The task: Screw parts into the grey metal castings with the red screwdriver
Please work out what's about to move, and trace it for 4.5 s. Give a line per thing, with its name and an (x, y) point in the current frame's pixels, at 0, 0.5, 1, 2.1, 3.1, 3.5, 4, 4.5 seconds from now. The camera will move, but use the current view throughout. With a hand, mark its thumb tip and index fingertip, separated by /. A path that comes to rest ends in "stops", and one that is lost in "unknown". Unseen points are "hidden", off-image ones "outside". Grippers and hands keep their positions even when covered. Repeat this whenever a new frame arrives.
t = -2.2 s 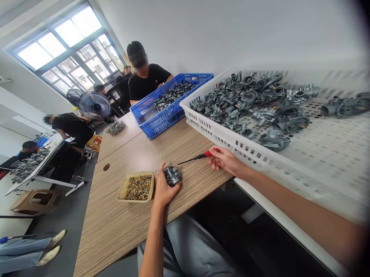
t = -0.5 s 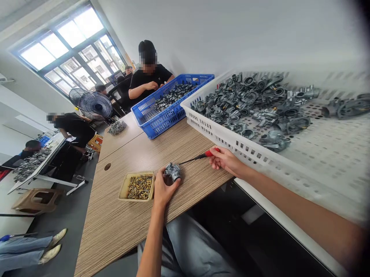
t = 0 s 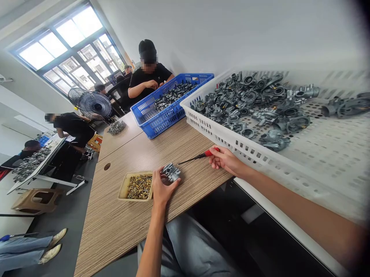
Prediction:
left hand: (178, 177)/(166, 167) (176, 176)/(164, 169) (174, 176)/(163, 167) (177, 178)/(167, 165) (181, 179)/(171, 166) (178, 179)/(170, 165) (177, 181)/(174, 166) (177, 181)/(174, 166)
right hand: (208, 148)/(210, 154) (207, 148)/(211, 154) (208, 148)/(211, 154) (208, 148)/(211, 154) (208, 152)/(210, 156) (207, 152)/(209, 155) (206, 155)/(206, 156) (206, 156)/(205, 156)

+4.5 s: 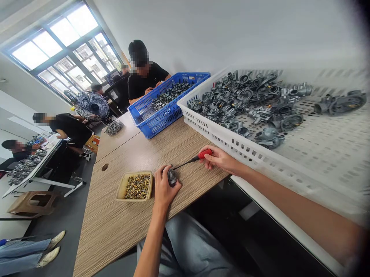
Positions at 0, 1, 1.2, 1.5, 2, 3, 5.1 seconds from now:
red-handled screwdriver: (194, 159) (193, 161) (193, 161) (193, 160) (192, 156) (182, 155) (182, 155)
left hand: (174, 180)/(172, 165) (174, 180)/(171, 166) (174, 180)/(171, 166) (174, 180)/(171, 166) (178, 177)/(165, 163) (157, 171)/(161, 161) (168, 174)/(167, 165)
right hand: (203, 155)/(202, 155) (202, 157)/(201, 157) (201, 157)/(201, 157) (201, 157)/(201, 157) (197, 159)/(195, 155) (165, 178)/(164, 169) unknown

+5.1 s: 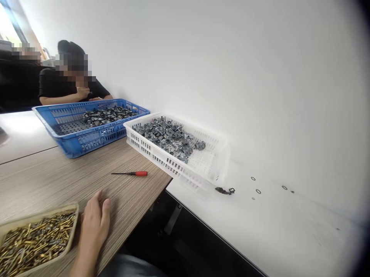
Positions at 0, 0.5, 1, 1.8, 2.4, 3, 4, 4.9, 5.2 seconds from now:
grey metal casting: hidden hidden hidden (112, 192) (97, 207) (106, 205) (108, 199) (106, 199) (105, 200)
left hand: (107, 201)/(103, 190) (108, 200)/(105, 190) (104, 201)/(103, 191) (101, 203)/(100, 194) (102, 203)/(101, 192) (102, 207)/(105, 192) (97, 206)/(102, 201) (100, 206)/(104, 198) (101, 206)/(104, 199)

